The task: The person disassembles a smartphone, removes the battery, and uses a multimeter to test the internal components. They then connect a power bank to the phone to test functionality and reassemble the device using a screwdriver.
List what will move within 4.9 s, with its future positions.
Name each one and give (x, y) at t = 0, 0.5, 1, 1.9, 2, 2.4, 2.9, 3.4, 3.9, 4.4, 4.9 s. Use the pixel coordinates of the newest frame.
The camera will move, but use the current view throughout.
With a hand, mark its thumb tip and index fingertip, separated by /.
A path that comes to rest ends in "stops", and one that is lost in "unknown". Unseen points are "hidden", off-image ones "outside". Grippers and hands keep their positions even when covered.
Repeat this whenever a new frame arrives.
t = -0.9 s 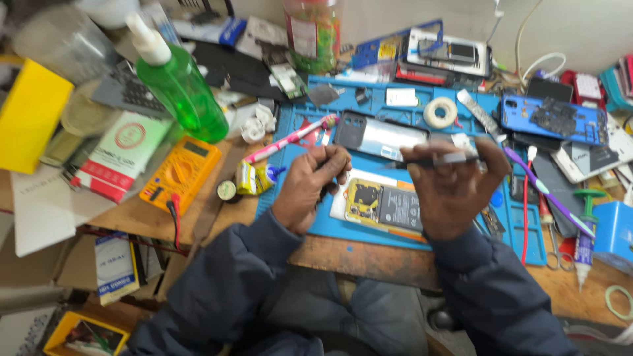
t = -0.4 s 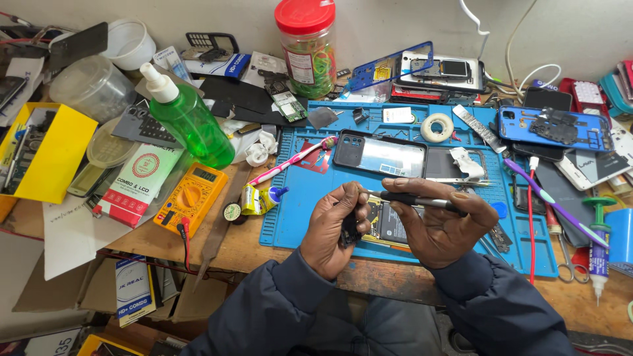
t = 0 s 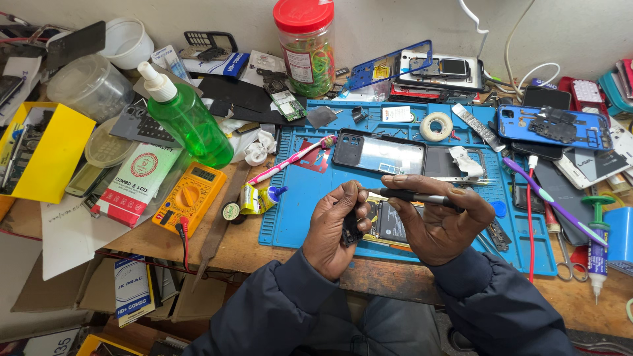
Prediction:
black and silver precision screwdriver: (413, 197) (413, 195) (422, 190) (385, 187) (384, 187) (382, 189) (374, 187) (359, 180) (364, 174) (369, 171) (443, 155)
small black phone motherboard cover plate: (350, 228) (352, 228) (339, 225) hidden hidden hidden (298, 196) (307, 120) (323, 116) (326, 110) (336, 109)
left hand: (348, 186)/(358, 193) (349, 185)/(358, 192) (341, 183)/(353, 174) (355, 235)/(355, 211) (355, 235)/(355, 211) (353, 235)/(355, 211) (330, 192)/(331, 176) (284, 81)/(305, 84) (312, 94)/(310, 86) (323, 99)/(313, 87) (326, 97)/(330, 87)
right hand: (389, 202)/(441, 192) (388, 201)/(442, 189) (391, 196)/(452, 174) (368, 198)/(387, 168) (368, 199)/(387, 169) (366, 202)/(383, 170) (363, 198)/(362, 161) (349, 191)/(338, 159) (357, 188)/(353, 156) (360, 184)/(364, 144) (438, 155)/(500, 122)

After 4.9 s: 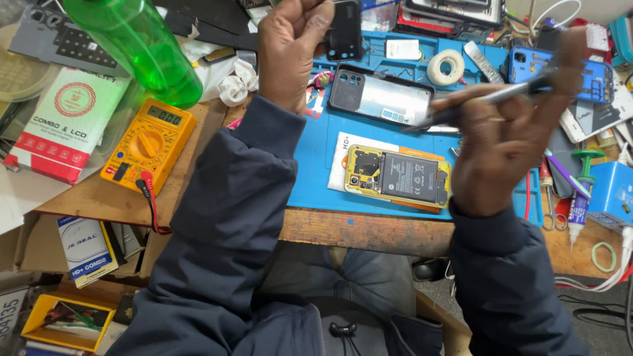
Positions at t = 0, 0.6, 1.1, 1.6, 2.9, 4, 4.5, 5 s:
black and silver precision screwdriver: (480, 103) (398, 162) (389, 171) (384, 172) (439, 158) (384, 176) (381, 170) (377, 163)
small black phone motherboard cover plate: (343, 30) (371, 169) (367, 172) (362, 173) (395, 143) stops
left hand: (330, 10)/outside (370, 146)/(368, 146) (359, 147)/(361, 132) (333, 185)/(337, 167) (343, 189)/(345, 182) (344, 191)/(354, 165) (344, 190)/(346, 176) (347, 190)/(354, 161)
right hand: (475, 102)/(567, 61) (375, 194)/(380, 139) (369, 198)/(371, 149) (368, 197)/(366, 152) (451, 153)/(441, 147) (368, 189)/(382, 146) (346, 181)/(348, 144) (354, 175)/(361, 137)

